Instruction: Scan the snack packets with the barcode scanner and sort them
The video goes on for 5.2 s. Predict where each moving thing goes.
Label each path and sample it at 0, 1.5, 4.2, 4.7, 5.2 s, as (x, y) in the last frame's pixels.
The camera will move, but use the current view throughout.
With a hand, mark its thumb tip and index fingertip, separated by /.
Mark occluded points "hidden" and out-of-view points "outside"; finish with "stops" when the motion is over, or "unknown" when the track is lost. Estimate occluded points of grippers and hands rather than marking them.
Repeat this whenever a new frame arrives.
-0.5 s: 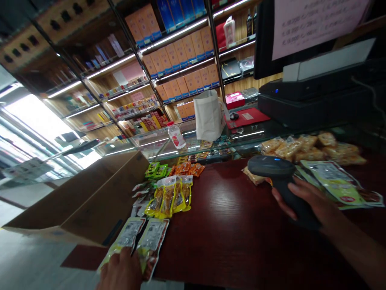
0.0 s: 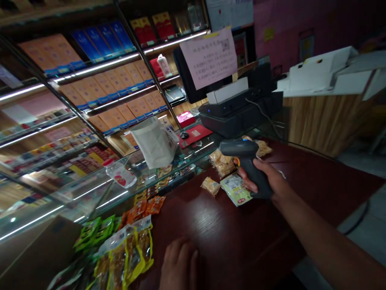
black handheld barcode scanner: (246, 159) (224, 179) hidden (313, 180) (304, 184)
pale green and silver snack packet: (236, 189) (172, 218) outside stops
pale green and silver snack packet: hidden (219, 196) (219, 196) (233, 184) (227, 210)
left hand: (199, 246)/(203, 242) (174, 237)/(176, 239) (133, 255)/(138, 258) (233, 198)/(230, 197) (223, 232)/(227, 234)
right hand: (252, 160)/(241, 166) (225, 183)/(222, 189) unknown

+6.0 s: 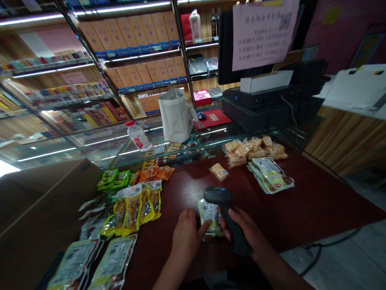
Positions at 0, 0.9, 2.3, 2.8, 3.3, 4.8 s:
black handheld barcode scanner: (225, 206) (227, 209) hidden (231, 214) (278, 188) (276, 175)
pale green and silver snack packet: (209, 217) (207, 218) (130, 248) outside hidden hidden
pale green and silver snack packet: (271, 174) (271, 174) (271, 174) (271, 174) (271, 174) (216, 166)
left hand: (205, 220)/(200, 221) (212, 233)/(208, 239) (134, 267)/(134, 279) outside unknown

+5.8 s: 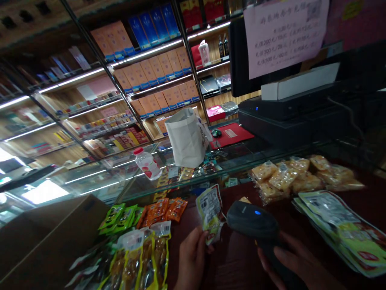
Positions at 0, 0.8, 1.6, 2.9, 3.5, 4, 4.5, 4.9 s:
black handheld barcode scanner: (259, 230) (261, 234) (283, 250) (346, 199) outside outside (285, 230) (273, 245)
pale green and silver snack packet: (210, 212) (215, 214) outside outside stops
pale green and silver snack packet: (344, 226) (344, 226) (344, 226) (344, 226) (322, 220) (296, 225) (214, 216) (207, 215)
left hand: (208, 232)/(210, 242) (210, 234)/(213, 245) outside unknown
right hand: (270, 247)/(256, 244) (272, 254)/(266, 262) (292, 262)/(282, 268) (368, 209)/(323, 207) outside/(363, 168) outside/(356, 182) (295, 243)/(287, 249) (288, 268)/(283, 275)

